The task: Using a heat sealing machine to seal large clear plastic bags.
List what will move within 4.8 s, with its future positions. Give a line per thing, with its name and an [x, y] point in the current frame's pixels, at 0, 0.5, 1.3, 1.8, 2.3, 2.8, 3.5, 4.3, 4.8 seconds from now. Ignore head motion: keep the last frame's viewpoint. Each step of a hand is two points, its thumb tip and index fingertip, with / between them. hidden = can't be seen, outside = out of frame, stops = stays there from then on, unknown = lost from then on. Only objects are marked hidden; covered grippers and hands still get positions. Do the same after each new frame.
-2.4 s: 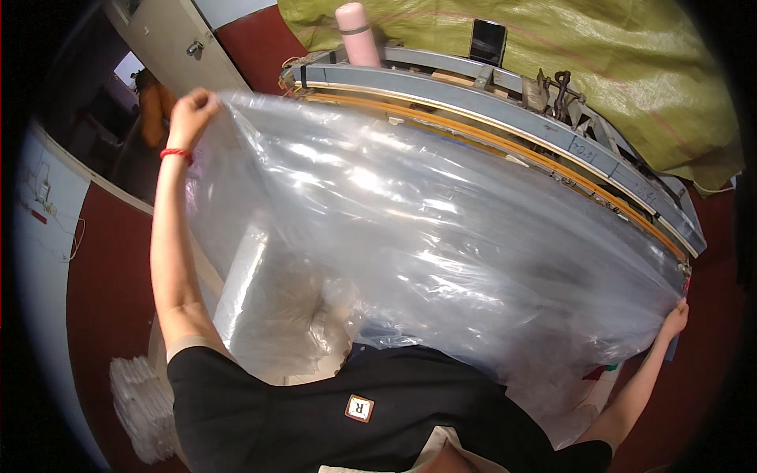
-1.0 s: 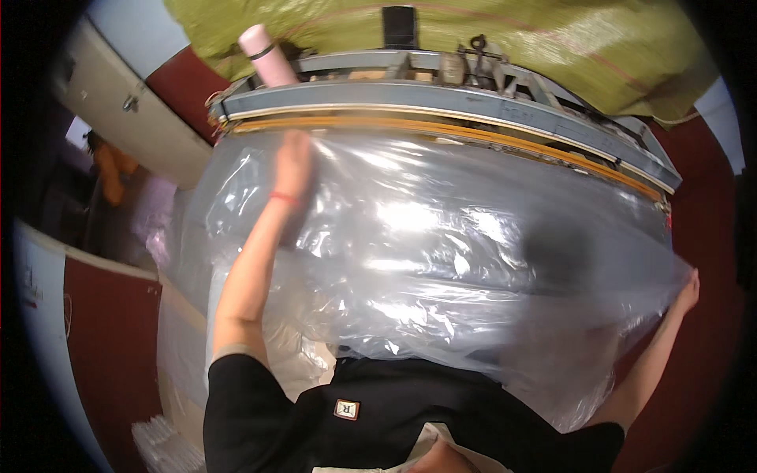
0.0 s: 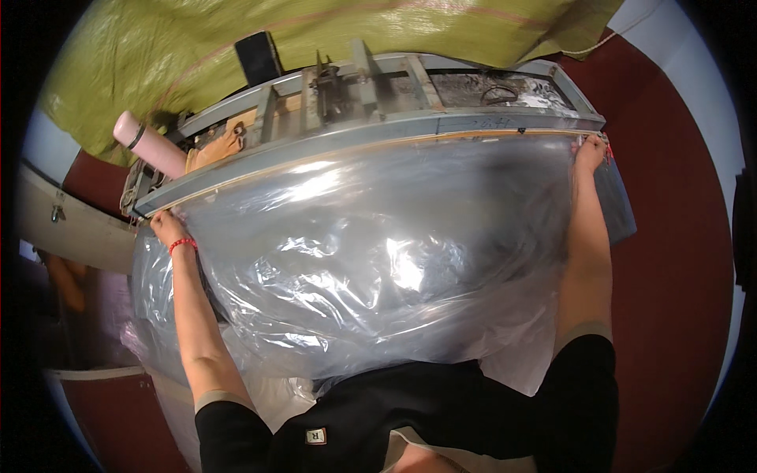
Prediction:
large clear plastic bag sheeting: [378, 254] [315, 272] [373, 289] [380, 288] [392, 293] [392, 293] [383, 258] [380, 259] [373, 299]
left hand: [166, 208]/[166, 208] [137, 257]/[132, 257] [268, 274]/[238, 238] [247, 211]/[237, 206] [282, 260]/[273, 233] [270, 237]/[256, 216] [188, 192]/[192, 194] [192, 229]/[186, 228] [237, 258]/[234, 259]
right hand: [590, 133]/[589, 134] [368, 165]/[377, 153] [596, 232]/[600, 238] [608, 245]/[610, 250] [612, 244]/[613, 250] [611, 245]/[612, 250] [566, 139]/[566, 141] [561, 126]/[564, 127] [584, 288]/[591, 286]

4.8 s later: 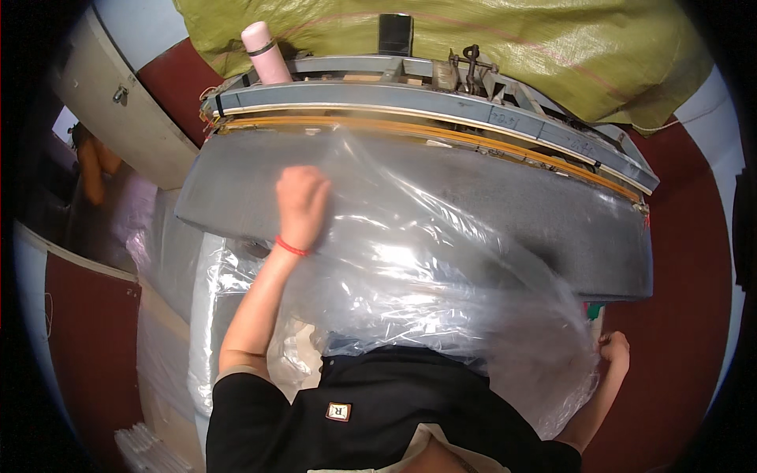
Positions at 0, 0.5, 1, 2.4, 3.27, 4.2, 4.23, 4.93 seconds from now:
large clear plastic bag sheeting: [432, 272] [394, 285] [410, 284] [343, 244] [211, 314] [262, 246] [280, 243] [470, 275]
left hand: [324, 185]/[322, 184] [405, 238]/[409, 226] [267, 270]/[270, 269] [206, 258]/[207, 255] [203, 282]/[195, 279] [92, 328]/[76, 312] [111, 331]/[97, 313] [475, 211]/[484, 147]
right hand: [602, 333]/[608, 333] [383, 186]/[380, 161] [621, 161]/[618, 154] [653, 216]/[659, 218] [251, 297]/[229, 274] [524, 97]/[508, 68] [543, 96]/[532, 65] [537, 319]/[531, 309]

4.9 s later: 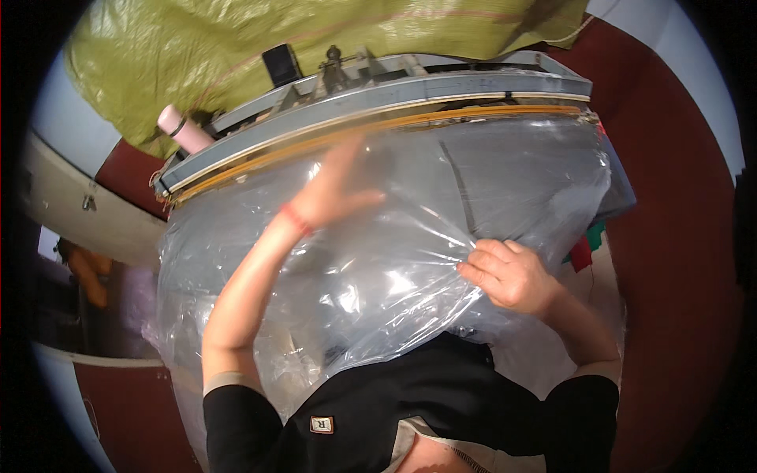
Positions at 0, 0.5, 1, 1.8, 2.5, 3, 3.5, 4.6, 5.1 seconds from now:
large clear plastic bag sheeting: [390, 254] [431, 239] [457, 235] [441, 242] [351, 262] [368, 259] [388, 240] [367, 240] [332, 263]
left hand: [380, 193]/[366, 133] [454, 158]/[450, 153] [458, 176]/[462, 177] [252, 273]/[258, 274] [224, 249]/[211, 231] [261, 198]/[249, 188] [212, 187]/[213, 189] [199, 198]/[198, 198] [209, 232]/[208, 234]
right hand: [484, 274]/[467, 267] [506, 280]/[514, 254] [519, 142]/[518, 150] [601, 157]/[603, 159] [610, 154]/[614, 155] [630, 155]/[627, 156] [601, 124]/[602, 125] [529, 79]/[543, 78] [439, 160]/[439, 156]

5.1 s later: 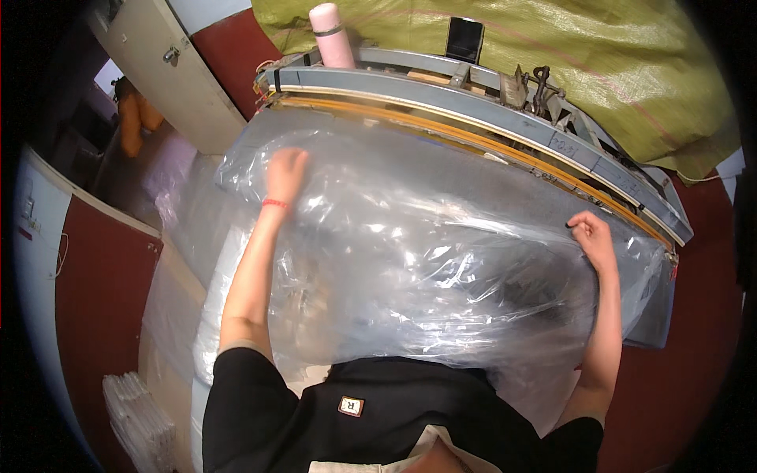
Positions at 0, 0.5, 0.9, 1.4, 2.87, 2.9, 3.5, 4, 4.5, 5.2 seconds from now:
large clear plastic bag sheeting: [426, 260] [431, 265] [432, 272] [439, 278] [481, 249] [480, 247] [500, 254] [480, 281] [449, 266] [453, 290]
left hand: [303, 154]/[299, 155] [308, 159]/[296, 142] [340, 207]/[325, 174] [342, 180]/[335, 163] [316, 103]/[315, 106] [315, 104]/[312, 105] [315, 105]/[314, 104] [411, 344]/[419, 337] [199, 167]/[196, 160] [505, 177]/[493, 174]
right hand: [565, 225]/[567, 221] [588, 221]/[584, 223] [641, 295]/[640, 300] [648, 315]/[647, 318] [651, 231]/[652, 236] [651, 231]/[652, 237] [669, 267]/[679, 265] [668, 338]/[671, 336] [623, 163]/[613, 153] [605, 184]/[596, 154]

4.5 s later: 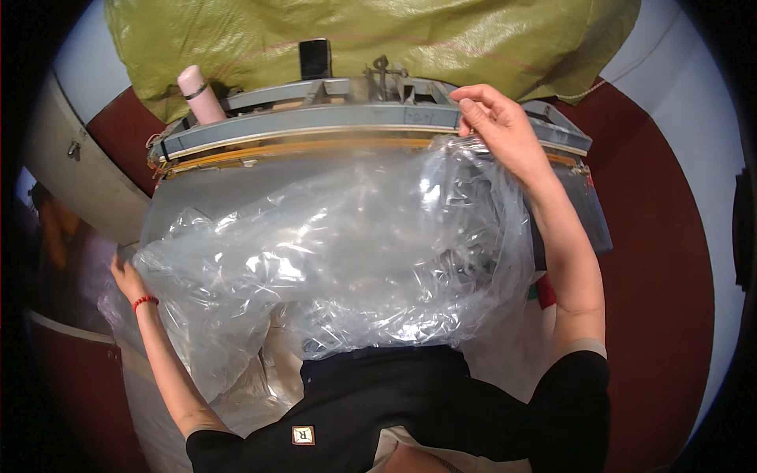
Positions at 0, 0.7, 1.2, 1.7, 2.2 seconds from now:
large clear plastic bag sheeting: [349, 260] [339, 272] [329, 287] [375, 321] [304, 268]
left hand: [121, 252]/[118, 247] [350, 162]/[339, 164] [328, 278]/[338, 268] [223, 373]/[224, 369] [121, 198]/[111, 196]
right hand: [461, 103]/[454, 100] [425, 124]/[411, 106] [409, 139]/[407, 151] [656, 275]/[656, 276] [602, 202]/[604, 208]

